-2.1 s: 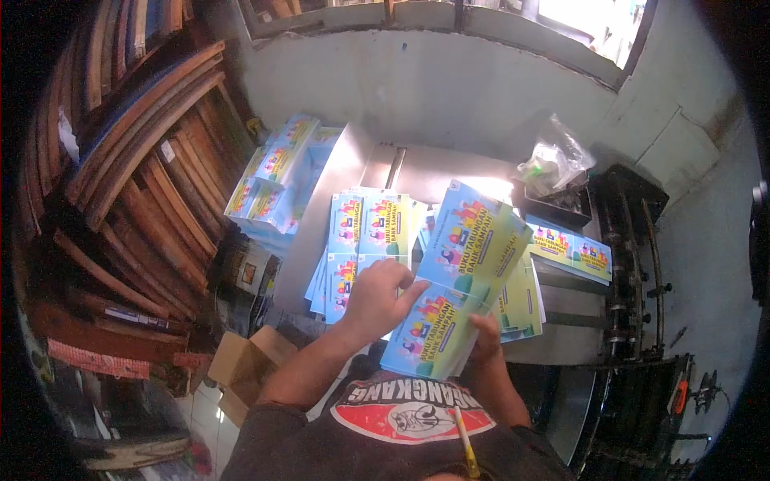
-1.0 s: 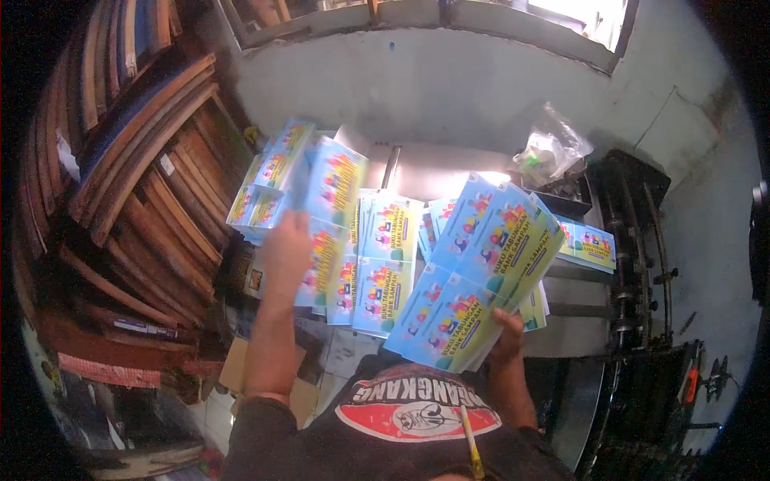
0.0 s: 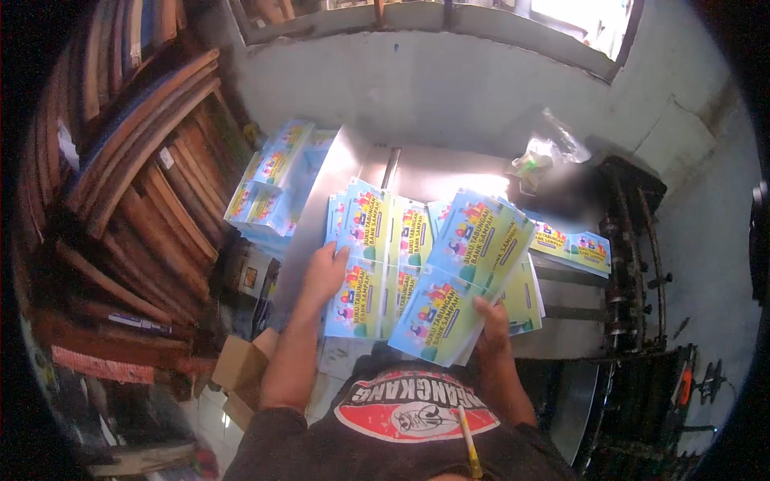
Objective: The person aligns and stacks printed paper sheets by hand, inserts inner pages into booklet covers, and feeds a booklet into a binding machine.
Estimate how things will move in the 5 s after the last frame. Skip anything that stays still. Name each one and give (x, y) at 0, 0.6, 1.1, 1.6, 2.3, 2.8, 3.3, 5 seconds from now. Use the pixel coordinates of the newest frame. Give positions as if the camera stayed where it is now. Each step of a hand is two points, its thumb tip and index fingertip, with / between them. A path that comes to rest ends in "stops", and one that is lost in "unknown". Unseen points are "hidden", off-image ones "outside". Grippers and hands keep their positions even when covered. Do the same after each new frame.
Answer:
small bunch of blue and yellow booklets: (462, 277) (441, 281) (464, 276) (437, 278) (428, 262) (413, 264) (384, 267) (364, 254)
thick stack of blue and yellow booklets: (521, 296) (521, 296) (521, 296) (521, 296) (521, 296) (521, 296) (521, 296) (511, 267)
left hand: (346, 249)/(343, 253) (408, 274)/(400, 271) (341, 241)/(340, 248) (396, 269)/(390, 265) (392, 267)/(398, 259) (373, 262)/(376, 256) (373, 262)/(364, 248) (387, 271)/(368, 253)
right hand: (476, 300)/(473, 277) (468, 290)/(458, 276) (493, 284)/(487, 268) (465, 289)/(459, 270) (457, 280)/(450, 265) (461, 282)/(457, 266) (411, 277)/(420, 264) (509, 283)/(531, 260)

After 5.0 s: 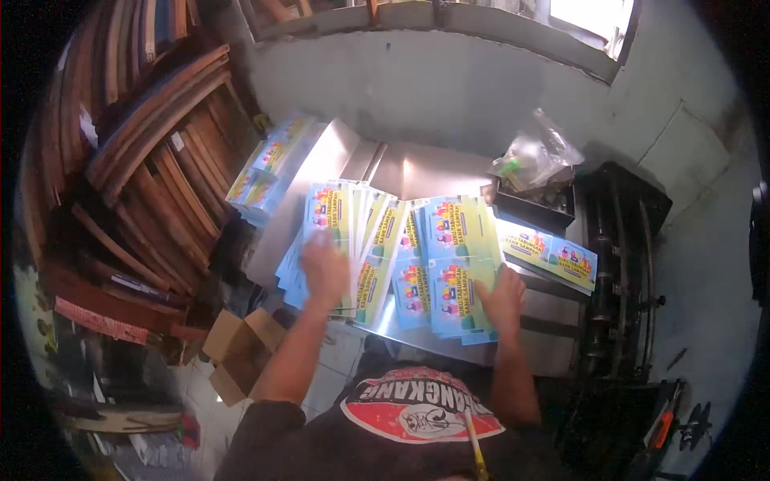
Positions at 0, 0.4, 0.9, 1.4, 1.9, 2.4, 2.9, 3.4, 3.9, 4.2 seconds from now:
thick stack of blue and yellow booklets: (451, 265) (456, 261) (475, 250) (484, 261) (453, 264) (480, 285) (484, 285) (493, 294) (501, 294) (499, 282)
left hand: (350, 259)/(333, 240) (437, 275)/(436, 271) (419, 270)/(415, 263) (435, 298)/(431, 270) (405, 268)/(411, 263) (347, 229)/(343, 235) (446, 282)/(445, 279) (459, 292)/(448, 288) (364, 251)/(353, 251) (463, 302)/(460, 266)
right hand: (477, 285)/(505, 264) (478, 288)/(503, 264) (492, 271)/(505, 266) (480, 331)/(503, 294) (472, 320)/(479, 300) (477, 323)/(484, 299) (490, 326)/(482, 302) (498, 319)/(489, 302) (506, 319)/(497, 303) (494, 324)/(492, 302)

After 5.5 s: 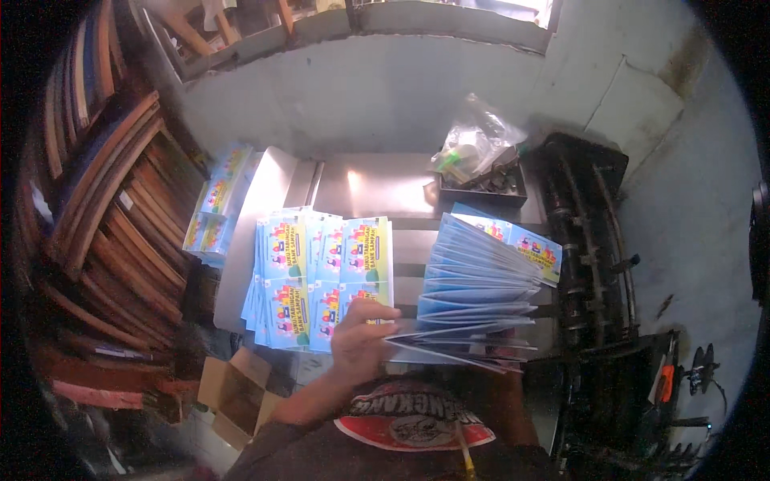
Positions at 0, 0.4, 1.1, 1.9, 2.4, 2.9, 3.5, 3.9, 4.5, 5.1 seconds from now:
loose pile of blue and yellow booklets: (318, 279) (318, 279) (318, 279) (302, 279) (301, 275) (291, 268) (288, 256) (288, 246) hidden hidden
thick stack of blue and yellow booklets: (475, 295) (474, 319) (466, 356) (381, 276) (361, 277) (343, 275) (377, 279) (394, 277) (345, 245) (373, 268)
left hand: (394, 334)/(393, 330) (297, 238)/(288, 234) (393, 330)/(422, 283) (286, 274)/(254, 271) (297, 272)/(277, 269) (306, 281)/(299, 267) (287, 270)/(284, 256) (266, 252)/(268, 233) (328, 285)/(321, 251) (338, 333)/(343, 291)
right hand: (480, 335)/(480, 314) (489, 329)/(484, 309) (483, 320)/(474, 306) (387, 275)/(391, 273) (372, 279)/(380, 273) (348, 286)/(359, 270) (388, 302)/(394, 285) (390, 280)/(410, 258) (367, 295)/(398, 238) (403, 303)/(411, 271)

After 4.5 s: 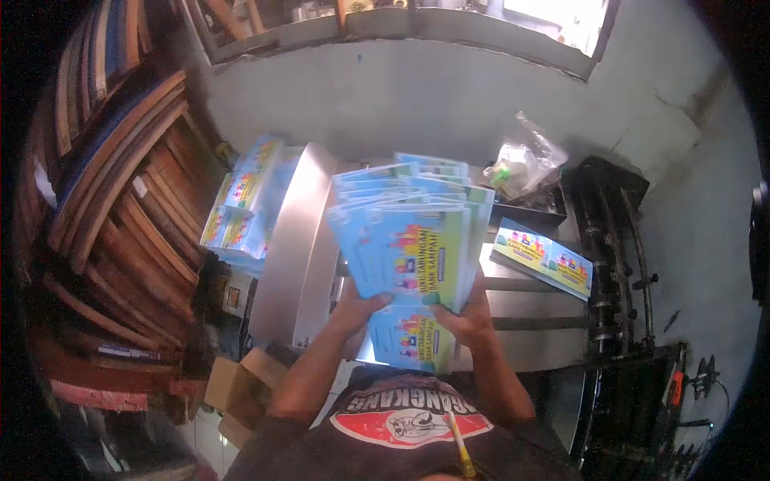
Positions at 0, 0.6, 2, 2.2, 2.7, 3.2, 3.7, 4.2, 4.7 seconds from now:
thick stack of blue and yellow booklets: (411, 259) (433, 283) (431, 336) (432, 328) (429, 333) (429, 349) (429, 326) (429, 335) (430, 347)
left hand: (392, 299)/(378, 263) (398, 348)/(402, 306) (380, 324)/(364, 296) (316, 306)/(349, 279) (303, 326)/(340, 297) (353, 297)/(363, 306) (343, 300)/(359, 295) (354, 306)/(359, 298) (359, 376)/(347, 320)
right hand: (436, 311)/(468, 255) (461, 318)/(466, 286) (528, 304)/(501, 302) (549, 323)/(514, 289) (550, 332)/(506, 304) (508, 307)/(500, 308) (533, 316)/(509, 303) (507, 312)/(502, 303) (497, 395)/(510, 341)

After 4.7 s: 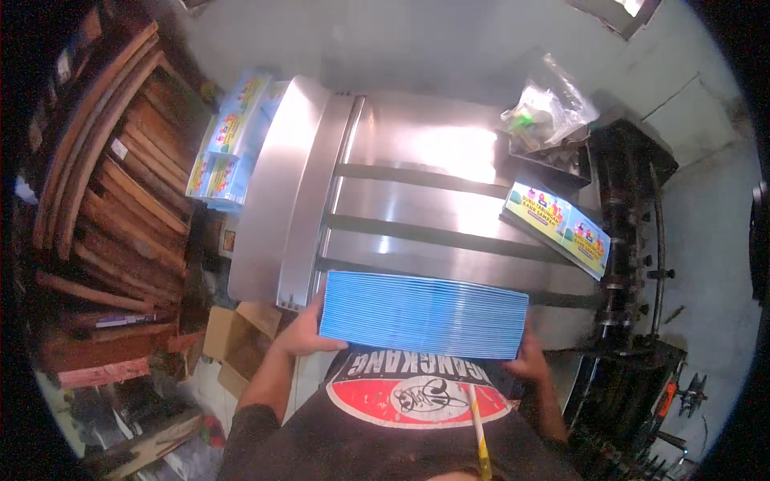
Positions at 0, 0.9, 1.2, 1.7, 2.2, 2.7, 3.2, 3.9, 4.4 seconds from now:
thick stack of blue and yellow booklets: (425, 314) (421, 289) (429, 275) (423, 280) (415, 285) (418, 285) (420, 288) stops
left hand: (346, 347)/(334, 280) (354, 329)/(342, 292) (369, 317)/(354, 279) (359, 309)/(341, 269) (356, 313)/(333, 268) (356, 317)/(333, 272) (355, 316)/(334, 274) (344, 305)/(328, 275) (343, 304)/(333, 275)
right hand: (492, 370)/(512, 310) (502, 305)/(509, 267) (506, 330)/(542, 293) (454, 347)/(481, 319) (470, 337)/(483, 313) (461, 341)/(477, 314) (463, 346)/(480, 324) (459, 332)/(464, 329) (455, 337)/(460, 333)

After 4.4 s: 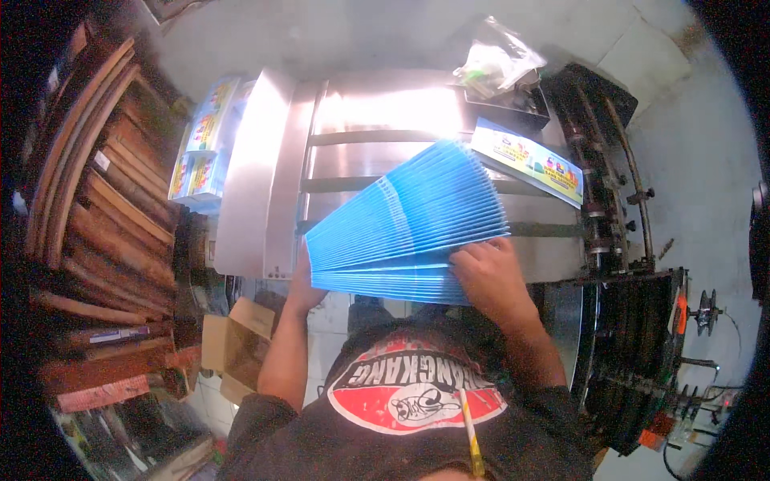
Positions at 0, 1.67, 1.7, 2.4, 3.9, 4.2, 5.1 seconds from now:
thick stack of blue and yellow booklets: (409, 231) (408, 235) (407, 235) (410, 236) (392, 236) (396, 232) (410, 230)
right hand: (457, 269)/(461, 264) (467, 283)/(453, 276) (466, 284)/(452, 277) (453, 276)/(453, 267) (455, 256)/(456, 217) (425, 287)/(426, 228) (408, 275)/(423, 215)

